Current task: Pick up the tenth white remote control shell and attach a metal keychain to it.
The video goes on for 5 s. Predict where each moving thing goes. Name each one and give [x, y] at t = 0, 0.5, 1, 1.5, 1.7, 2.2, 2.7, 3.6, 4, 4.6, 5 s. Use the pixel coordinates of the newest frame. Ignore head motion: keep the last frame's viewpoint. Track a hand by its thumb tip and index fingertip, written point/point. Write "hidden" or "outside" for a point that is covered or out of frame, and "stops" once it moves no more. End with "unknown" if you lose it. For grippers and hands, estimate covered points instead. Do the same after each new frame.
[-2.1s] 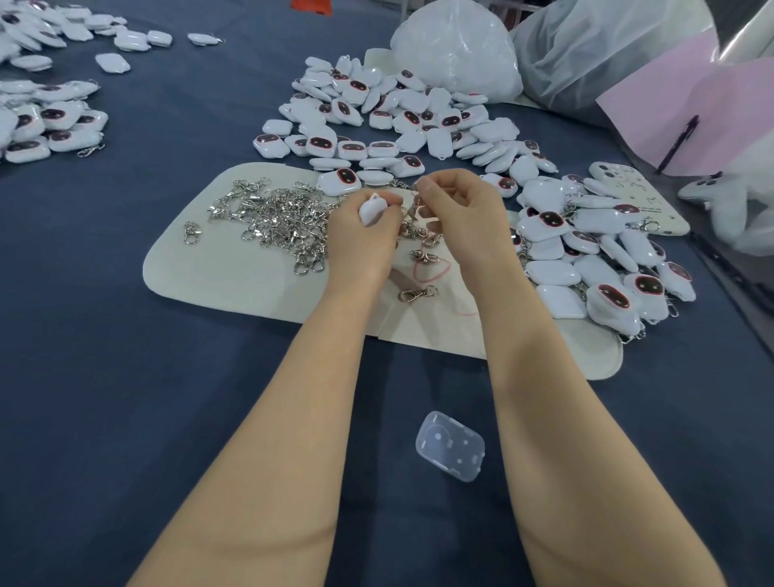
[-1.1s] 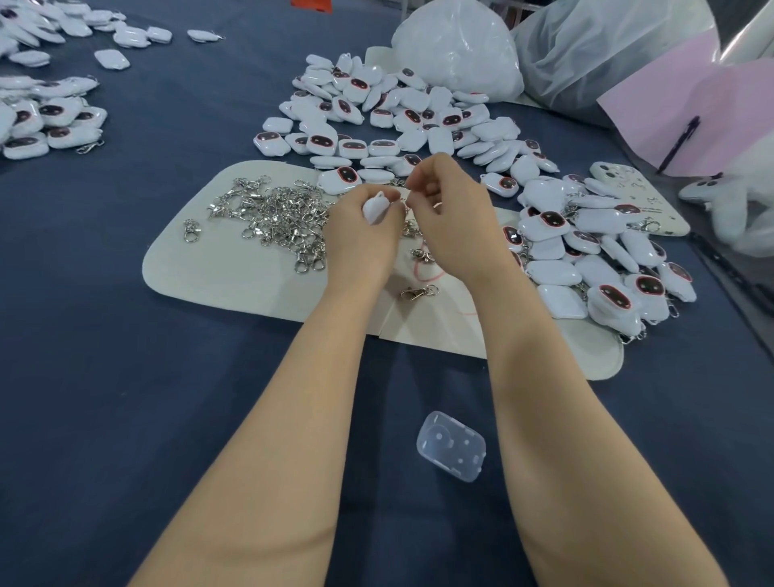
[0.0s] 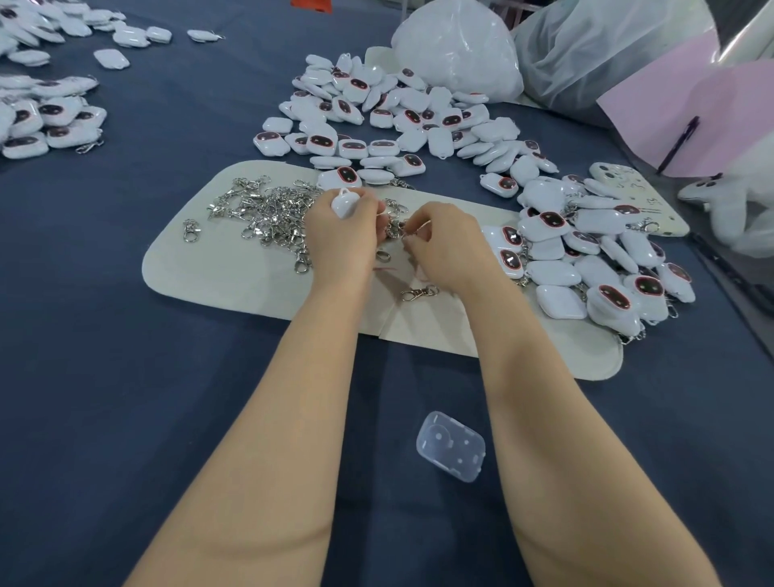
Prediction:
white remote control shell: [346, 203] [382, 210] [382, 212] [376, 207] [384, 214] [382, 216] [379, 210] [378, 211] [371, 208] stops
metal keychain clasp: [392, 246] [422, 208] [412, 208] [412, 216] [412, 206] [403, 217] [404, 222] [404, 217] stops
left hand: [370, 201]/[374, 195] [413, 206]/[404, 191] [402, 198]/[405, 199] [402, 195]/[402, 205] [406, 196]/[409, 219] [390, 212]/[395, 217] [391, 203]/[392, 205] [396, 199]/[399, 206] [394, 197]/[398, 201] [388, 194]/[394, 195] [386, 196]/[391, 200]
right hand: [408, 233]/[404, 226] [431, 195]/[430, 186] [422, 191]/[419, 185] [410, 195]/[402, 200] [419, 182]/[411, 188] [411, 207]/[403, 216] [416, 212]/[400, 213] [413, 196]/[402, 197] [409, 196]/[403, 196] [407, 199]/[399, 199] [408, 198]/[407, 194]

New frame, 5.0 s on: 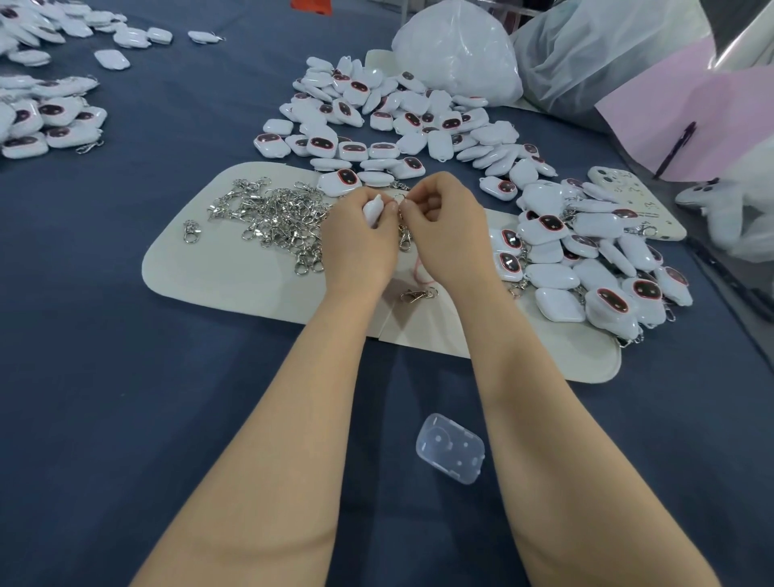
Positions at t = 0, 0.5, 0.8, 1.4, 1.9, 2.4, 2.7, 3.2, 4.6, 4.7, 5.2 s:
white remote control shell: [373, 211] [369, 210] [370, 211] [371, 214] [374, 214] [394, 210] [387, 210] [382, 210] [380, 216] [381, 221] [383, 221]
metal keychain clasp: [402, 215] [398, 217] [398, 215] [399, 219] [402, 222] [422, 219] [412, 221] [407, 222] [409, 220] stops
left hand: [387, 199]/[392, 203] [382, 198]/[385, 199] [381, 198]/[384, 200] [386, 204]/[392, 207] [395, 207]/[399, 214] [404, 207]/[395, 200] [394, 202]/[393, 197] [393, 209]/[396, 205] [400, 206]/[402, 200] [401, 211]/[403, 209] [409, 209]/[415, 207]
right hand: [409, 200]/[408, 197] [401, 203]/[403, 199] [400, 203]/[401, 199] [400, 209]/[404, 208] [409, 210]/[411, 209] [428, 212]/[427, 207] [422, 210]/[421, 208] [415, 212]/[416, 214] [416, 209]/[404, 206] [417, 209]/[406, 205] [424, 208]/[412, 199]

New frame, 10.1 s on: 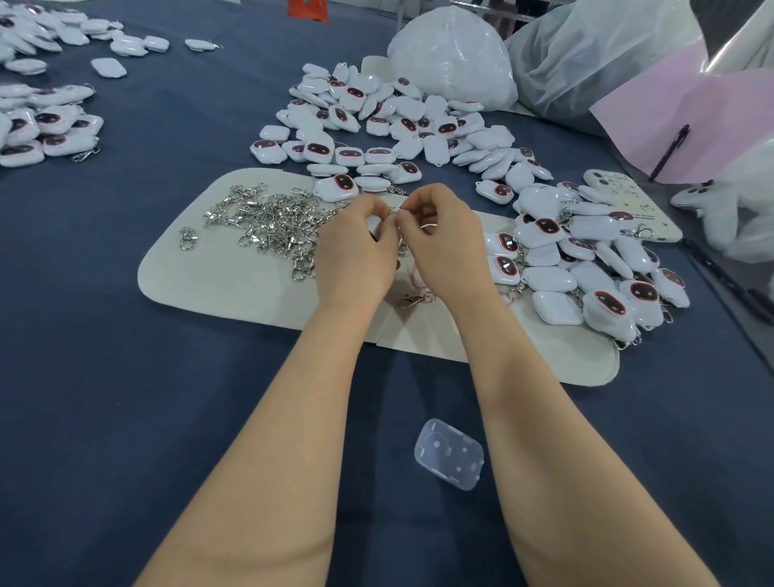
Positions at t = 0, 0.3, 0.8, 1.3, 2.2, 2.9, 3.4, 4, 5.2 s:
left hand: [393, 210]/[394, 216] [391, 210]/[392, 215] [392, 211]/[393, 216] [392, 211]/[393, 219] [391, 215]/[393, 218] [392, 206]/[397, 211] [396, 216]/[409, 216] [393, 210]/[403, 224] [387, 211]/[387, 200]

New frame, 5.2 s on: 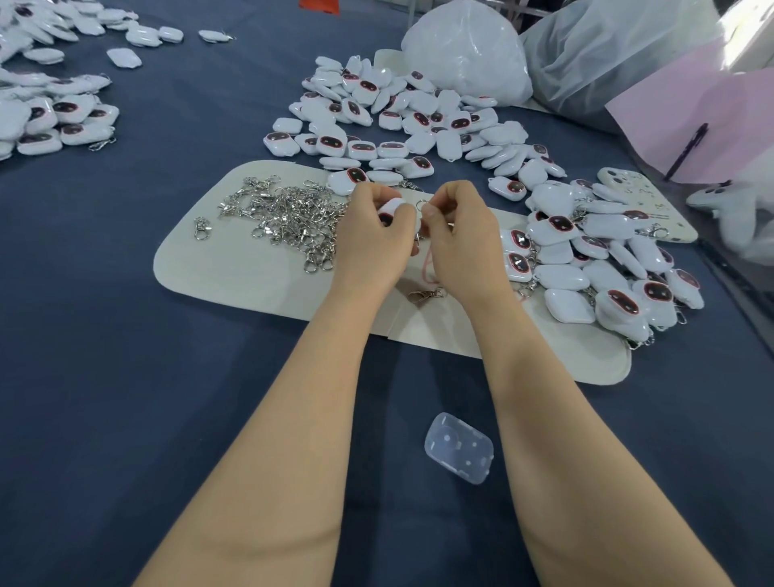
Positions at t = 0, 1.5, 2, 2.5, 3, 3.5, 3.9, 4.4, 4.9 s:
white remote control shell: [393, 213] [395, 210] [385, 217] [387, 221] [386, 220] [377, 207] stops
left hand: [402, 206]/[403, 195] [407, 202]/[410, 188] [393, 207]/[396, 185] [408, 207]/[414, 214] [393, 209]/[396, 212] stops
right hand: [429, 206]/[428, 206] [430, 208]/[425, 206] [442, 203]/[437, 201] [423, 205]/[426, 199] [413, 213]/[416, 208] stops

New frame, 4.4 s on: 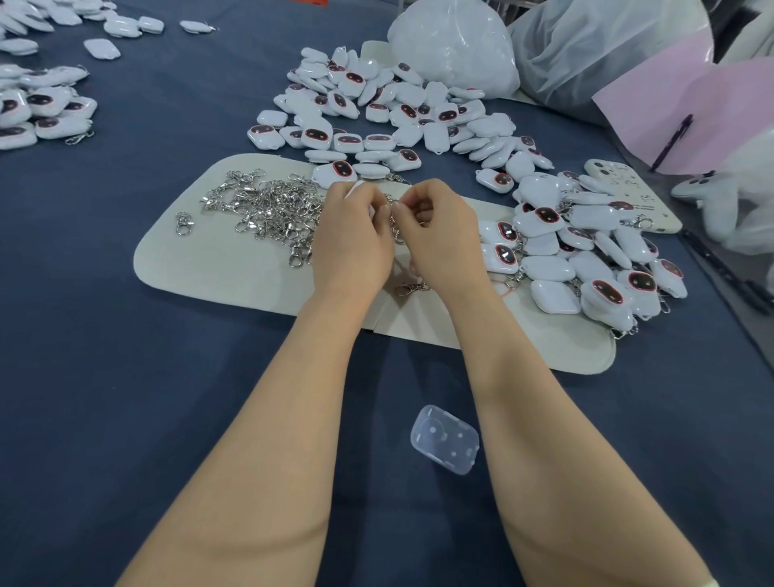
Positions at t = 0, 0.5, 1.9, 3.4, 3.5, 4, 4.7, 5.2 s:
white remote control shell: [359, 197] [359, 198] [371, 203] [375, 203] [374, 203] [360, 197] [353, 191] [352, 192]
left hand: [378, 200]/[380, 203] [378, 201]/[380, 204] [383, 202]/[376, 175] [385, 207]/[385, 182] [385, 208]/[385, 182] [390, 205]/[397, 198] [381, 205]/[387, 202] [385, 203]/[387, 204]
right hand: [397, 204]/[400, 203] [398, 205]/[401, 203] [414, 205]/[413, 203] [412, 199]/[410, 196] [409, 198]/[411, 191] [411, 200]/[406, 192] [399, 205]/[390, 196] [403, 198]/[393, 192]

